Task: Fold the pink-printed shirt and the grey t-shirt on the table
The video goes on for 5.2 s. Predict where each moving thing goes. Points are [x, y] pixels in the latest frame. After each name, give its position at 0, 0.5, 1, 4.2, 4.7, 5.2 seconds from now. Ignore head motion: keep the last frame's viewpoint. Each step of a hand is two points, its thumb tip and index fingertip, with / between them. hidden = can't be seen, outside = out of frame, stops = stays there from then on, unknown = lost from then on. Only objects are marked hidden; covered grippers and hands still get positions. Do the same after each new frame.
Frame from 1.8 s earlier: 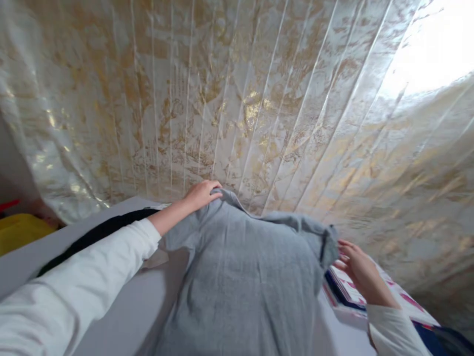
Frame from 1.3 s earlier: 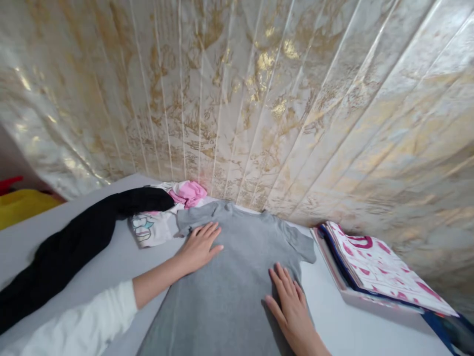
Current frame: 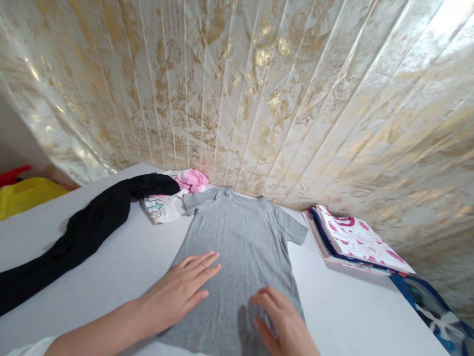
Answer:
grey t-shirt: [238, 262] [229, 259] [233, 255] [235, 255] [234, 259] [233, 260]
left hand: [205, 283]/[221, 264] [213, 253]/[222, 239] [174, 317]/[184, 303] [159, 290]/[170, 300] [149, 295]/[169, 298] [158, 318]/[165, 318]
right hand: [267, 309]/[256, 295] [237, 279]/[227, 267] [218, 328]/[211, 312] unknown

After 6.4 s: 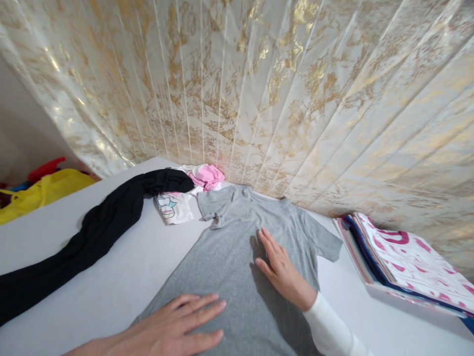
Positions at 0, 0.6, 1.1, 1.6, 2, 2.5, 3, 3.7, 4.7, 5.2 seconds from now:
grey t-shirt: [241, 272] [247, 273] [248, 277] [248, 275] [249, 279] [249, 279] [254, 278] [252, 247] [246, 246] [238, 248]
left hand: outside/[231, 337] outside outside outside [218, 285]/[232, 261] [209, 303]/[228, 280] [232, 308]/[249, 276] [237, 191]/[234, 187] [244, 190]/[243, 185] [236, 211]/[238, 200]
right hand: [258, 258]/[258, 233] [288, 290]/[283, 263] [285, 279]/[279, 250] [280, 258]/[278, 237] [284, 275]/[289, 251] outside/[243, 308] [266, 247]/[265, 237] [293, 211]/[293, 210] [273, 212]/[263, 204] [243, 236]/[247, 217]

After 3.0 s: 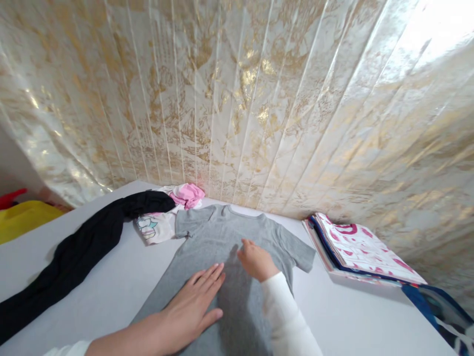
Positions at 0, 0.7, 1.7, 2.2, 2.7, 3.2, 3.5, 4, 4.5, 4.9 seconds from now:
grey t-shirt: [233, 282] [234, 257] [227, 255] [220, 258] [226, 256] [224, 256] [224, 258] [236, 256] [237, 259] [233, 256]
left hand: [213, 313]/[229, 281] [218, 205]/[215, 202] [224, 204]/[222, 200] [217, 224]/[219, 214] [215, 272]/[221, 245] [209, 275]/[215, 242] [225, 225]/[227, 215] [233, 233]/[235, 220] [241, 252]/[248, 235] [256, 295]/[264, 267]
right hand: [243, 252]/[243, 244] [269, 219]/[269, 217] [249, 220]/[240, 215] [223, 246]/[227, 228] [235, 243]/[232, 229] [219, 221]/[220, 209] [236, 237]/[236, 225] [244, 236]/[245, 224] [286, 237]/[285, 229] [290, 238]/[289, 229]

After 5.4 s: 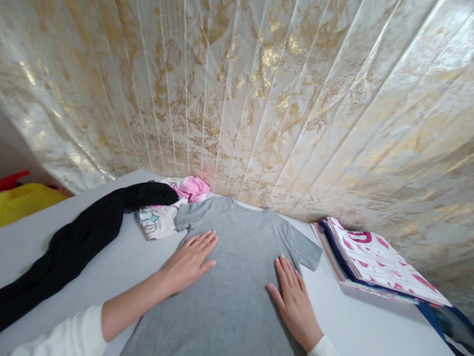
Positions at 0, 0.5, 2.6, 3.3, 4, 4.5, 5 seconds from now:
grey t-shirt: [233, 282] [221, 298] [241, 264] [242, 257] [246, 269] stops
left hand: [217, 260]/[222, 240] [187, 278]/[195, 255] [207, 308]/[211, 311] [231, 200]/[232, 196] [226, 206]/[224, 200] unknown
right hand: [266, 283]/[271, 259] outside/[236, 312] [250, 219]/[251, 215] [251, 216]/[253, 209] [194, 307]/[190, 311] unknown

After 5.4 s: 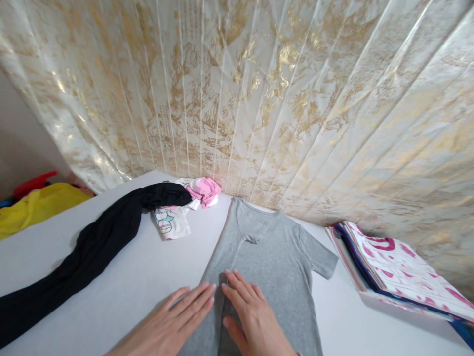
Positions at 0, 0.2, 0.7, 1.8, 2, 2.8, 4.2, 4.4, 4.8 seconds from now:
grey t-shirt: [259, 277] [259, 277] hidden [250, 267] [250, 269] [248, 265] [249, 279] [247, 288] [245, 297]
left hand: outside/[217, 305] outside/[217, 330] unknown
right hand: [230, 325]/[217, 290] [227, 335]/[217, 292] [258, 293]/[248, 268] [260, 213]/[260, 214] [278, 217]/[275, 213] [273, 212]/[269, 210] [289, 312]/[287, 311] unknown

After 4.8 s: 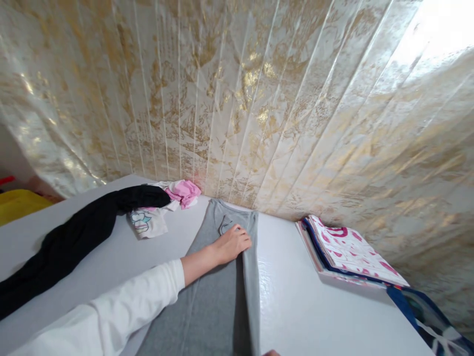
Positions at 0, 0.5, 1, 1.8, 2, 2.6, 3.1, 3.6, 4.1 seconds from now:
grey t-shirt: [218, 287] [215, 280] [219, 276] [215, 288] [216, 289] [216, 289] [218, 285] [223, 273] [227, 255]
left hand: [246, 246]/[246, 252] [233, 312]/[241, 315] [214, 319]/[226, 312] outside outside outside [211, 329]/[232, 318] [219, 238]/[219, 225] [201, 257]/[212, 248]

